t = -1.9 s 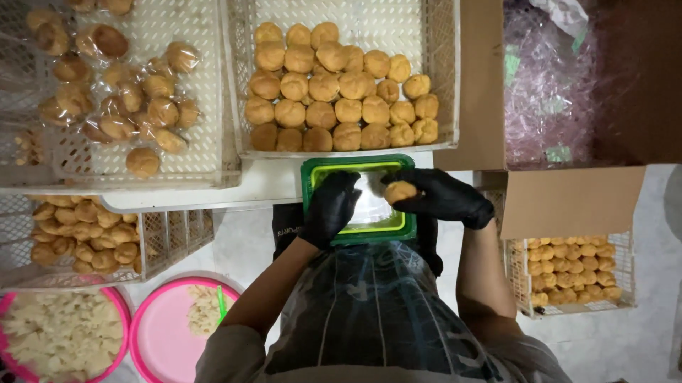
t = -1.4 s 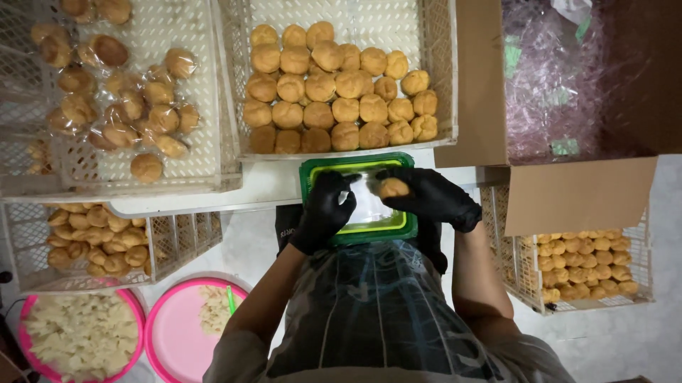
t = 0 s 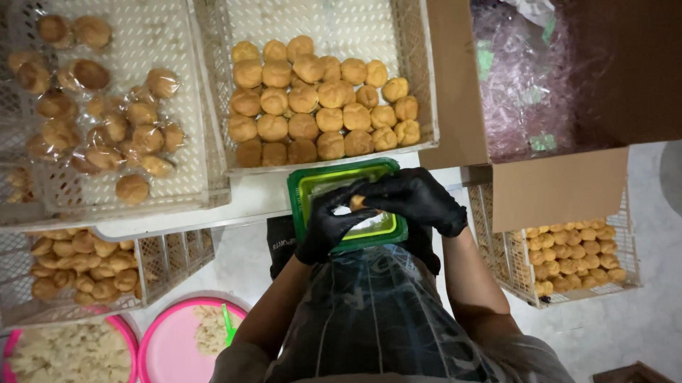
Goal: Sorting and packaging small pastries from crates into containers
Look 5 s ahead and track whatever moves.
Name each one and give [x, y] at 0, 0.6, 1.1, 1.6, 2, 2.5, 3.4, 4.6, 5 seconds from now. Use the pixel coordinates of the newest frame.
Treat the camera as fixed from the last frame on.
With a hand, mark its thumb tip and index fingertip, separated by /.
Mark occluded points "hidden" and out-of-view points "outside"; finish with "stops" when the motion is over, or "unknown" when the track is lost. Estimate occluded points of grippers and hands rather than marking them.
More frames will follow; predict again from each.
round golden pastry: [358, 201] [369, 212] [365, 201] [379, 198] [365, 186] [356, 185] [153, 135] stops
round golden pastry: [375, 73] [375, 73] [375, 73] [375, 73] [375, 73] [375, 73] [374, 67] [379, 180] [371, 184]
small clear plastic bag: [356, 209] [367, 213] [368, 203] [379, 192] [366, 182] [357, 178] [153, 135] stops
small clear plastic bag: hidden hidden hidden hidden hidden hidden [359, 203] [345, 205] [361, 205]
left hand: [372, 211]/[361, 186] [387, 217]/[378, 193] [384, 203]/[376, 183] [393, 191]/[387, 175] [363, 177]/[362, 150] [340, 177]/[340, 168] [354, 193]/[346, 177] [327, 187]/[328, 181] [360, 197]/[359, 187]
right hand: [369, 203]/[368, 191] [388, 212]/[381, 207] [384, 199]/[383, 197] [452, 146]/[455, 144] [568, 83]/[574, 65] [371, 186]/[376, 165] [366, 73]/[371, 51] [370, 184]/[376, 164] [373, 179]/[379, 166]

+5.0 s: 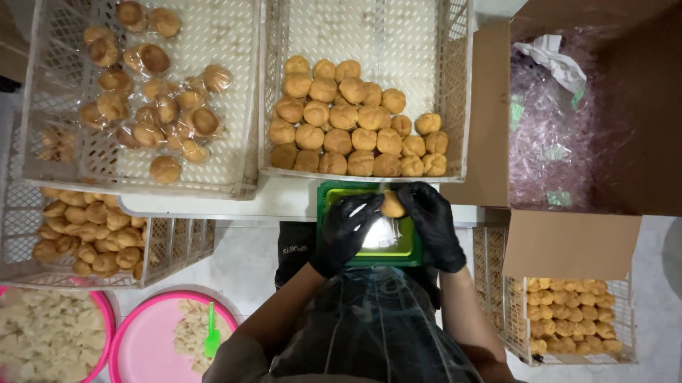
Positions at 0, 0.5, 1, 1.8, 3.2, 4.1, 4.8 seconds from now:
round golden pastry: [392, 204] [399, 194] [392, 200] [389, 207] [391, 210] [350, 210] [171, 134]
small clear plastic bag: [380, 221] [381, 215] [378, 214] [376, 216] [390, 203] [350, 208] hidden
left hand: [381, 213]/[382, 204] [396, 212]/[385, 198] [363, 199]/[368, 193] [401, 220]/[388, 202] [392, 188]/[398, 171] [338, 212]/[341, 184] [369, 209]/[356, 191]
right hand: [395, 199]/[402, 189] [395, 206]/[406, 190] [391, 214]/[400, 197] [406, 215]/[404, 205] [566, 149]/[571, 141] [378, 165]/[376, 159] [385, 97]/[392, 77]

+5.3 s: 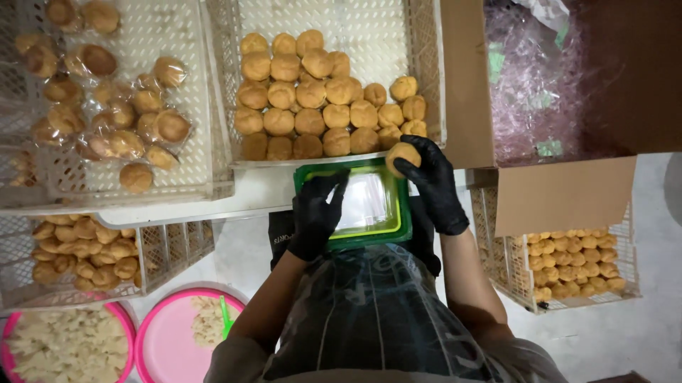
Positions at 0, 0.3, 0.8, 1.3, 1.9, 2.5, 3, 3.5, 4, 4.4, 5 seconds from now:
round golden pastry: [402, 159] [387, 166] [377, 176] [379, 190] [371, 211] [385, 197] [367, 180] [359, 185] [227, 152] [148, 116] [148, 116]
round golden pastry: [415, 107] [415, 107] [415, 107] [415, 107] [415, 107] [415, 107] [415, 107] [415, 107] [412, 108] [410, 108] [360, 204]
small clear plastic bag: [360, 198] [367, 191] [365, 192] [368, 198] [371, 208] [384, 190] [368, 174] [359, 178] [224, 154] hidden hidden
left hand: [349, 180]/[349, 182] [353, 181]/[340, 177] [374, 192]/[360, 174] [391, 206]/[375, 174] [388, 215]/[382, 186] [399, 191]/[393, 171] [359, 172]/[366, 146] [350, 179]/[353, 164] [292, 186]/[298, 189] [356, 199]/[351, 172] [349, 187]/[354, 173]
right hand: [396, 162]/[407, 138] [383, 163]/[404, 150] [387, 193]/[391, 170] [392, 198]/[391, 186] [400, 213]/[393, 207] [427, 155]/[431, 148] [557, 100]/[538, 126] [378, 184]/[372, 161] [370, 127]/[354, 123] [388, 122]/[385, 101] [350, 212]/[344, 196]

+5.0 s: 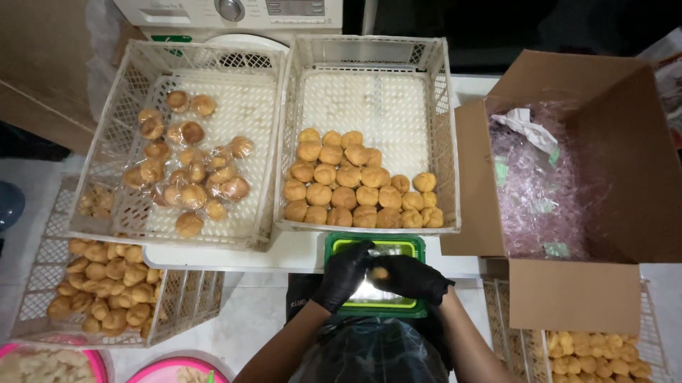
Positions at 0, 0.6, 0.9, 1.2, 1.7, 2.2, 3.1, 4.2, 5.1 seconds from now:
round golden pastry: [379, 273] [400, 243] [395, 248] [382, 245] [373, 261] [385, 278] [365, 247] [368, 259] [201, 185]
small clear plastic bag: [375, 271] [375, 267] [385, 269] [377, 261] [376, 267] [384, 268] [366, 241] [368, 253] [201, 185]
left hand: [370, 257]/[375, 245] [365, 250]/[364, 246] [379, 256]/[390, 243] [385, 254]/[379, 236] [387, 266]/[380, 246] [394, 266]/[392, 243] [359, 228]/[365, 218] [363, 256]/[358, 228] [372, 272]/[361, 258]
right hand: [370, 279]/[366, 264] [397, 238]/[398, 227] [405, 231]/[407, 240] [395, 256]/[395, 244] [391, 261]/[396, 274] [393, 250]/[397, 237] [494, 196]/[497, 206] [394, 240]/[384, 247] [388, 177]/[393, 164]

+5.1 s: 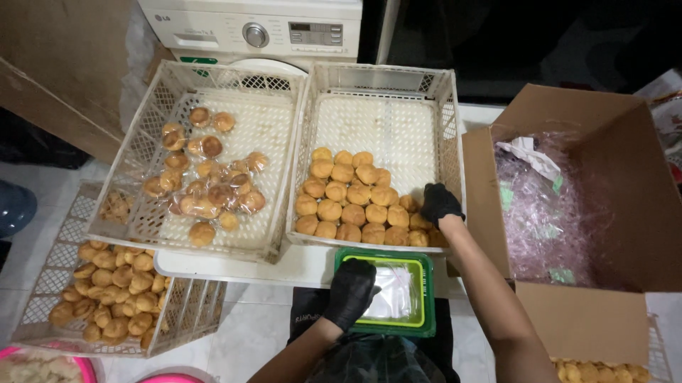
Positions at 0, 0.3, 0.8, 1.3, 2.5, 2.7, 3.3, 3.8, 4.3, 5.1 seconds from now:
round golden pastry: [430, 202] [405, 246] [390, 285] [411, 243] [425, 248] [412, 261] [404, 274] [404, 285] [403, 283] [390, 270]
small clear plastic bag: [390, 292] [390, 292] [377, 291] [392, 273] [396, 265] [392, 271] [397, 282] [403, 276] [404, 275] [390, 264]
left hand: [380, 290]/[370, 275] [370, 271]/[385, 260] [359, 273]/[378, 253] [381, 259]/[381, 259] [400, 273]/[392, 254] [410, 278]/[402, 250] [410, 284]/[418, 278] [415, 276]/[412, 254] [391, 252]/[401, 244] [382, 253]/[392, 240]
right hand: [400, 196]/[405, 184] [399, 256]/[390, 245] [384, 291]/[377, 281] [412, 242]/[424, 229] [418, 260]/[428, 245] [411, 270]/[416, 254] [415, 279]/[411, 274] [411, 261]/[416, 251] [529, 233]/[532, 219] [405, 265]/[404, 246]

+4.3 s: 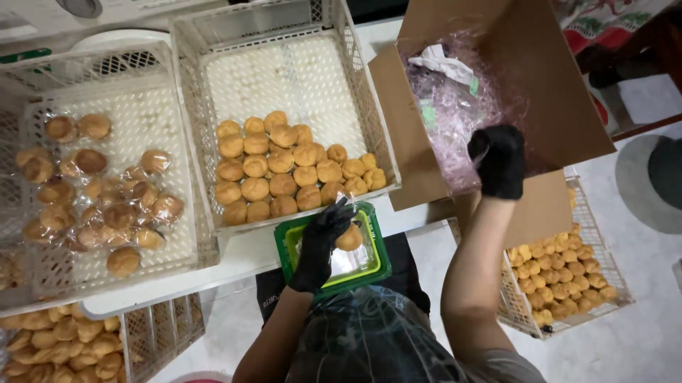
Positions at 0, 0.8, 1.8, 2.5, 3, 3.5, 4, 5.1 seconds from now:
round golden pastry: [348, 237] [331, 230] [293, 219] [268, 230] [266, 235] [280, 242] [289, 242] [285, 228]
small clear plastic bag: [347, 229] [328, 224] [291, 217] [267, 228] [263, 234] [278, 241] [288, 239] [285, 227]
left hand: [329, 210]/[337, 198] [315, 217]/[322, 200] [283, 219]/[272, 204] [252, 220]/[244, 206] [255, 221]/[250, 208] [262, 219]/[263, 199] [280, 223]/[281, 206] [305, 247]/[267, 195]
right hand: [455, 145]/[455, 129] [345, 219]/[338, 200] [298, 219]/[297, 200] [287, 205]/[278, 189] [279, 235]/[272, 223] [291, 239]/[284, 228] [299, 233]/[295, 223] [297, 231]/[289, 211]

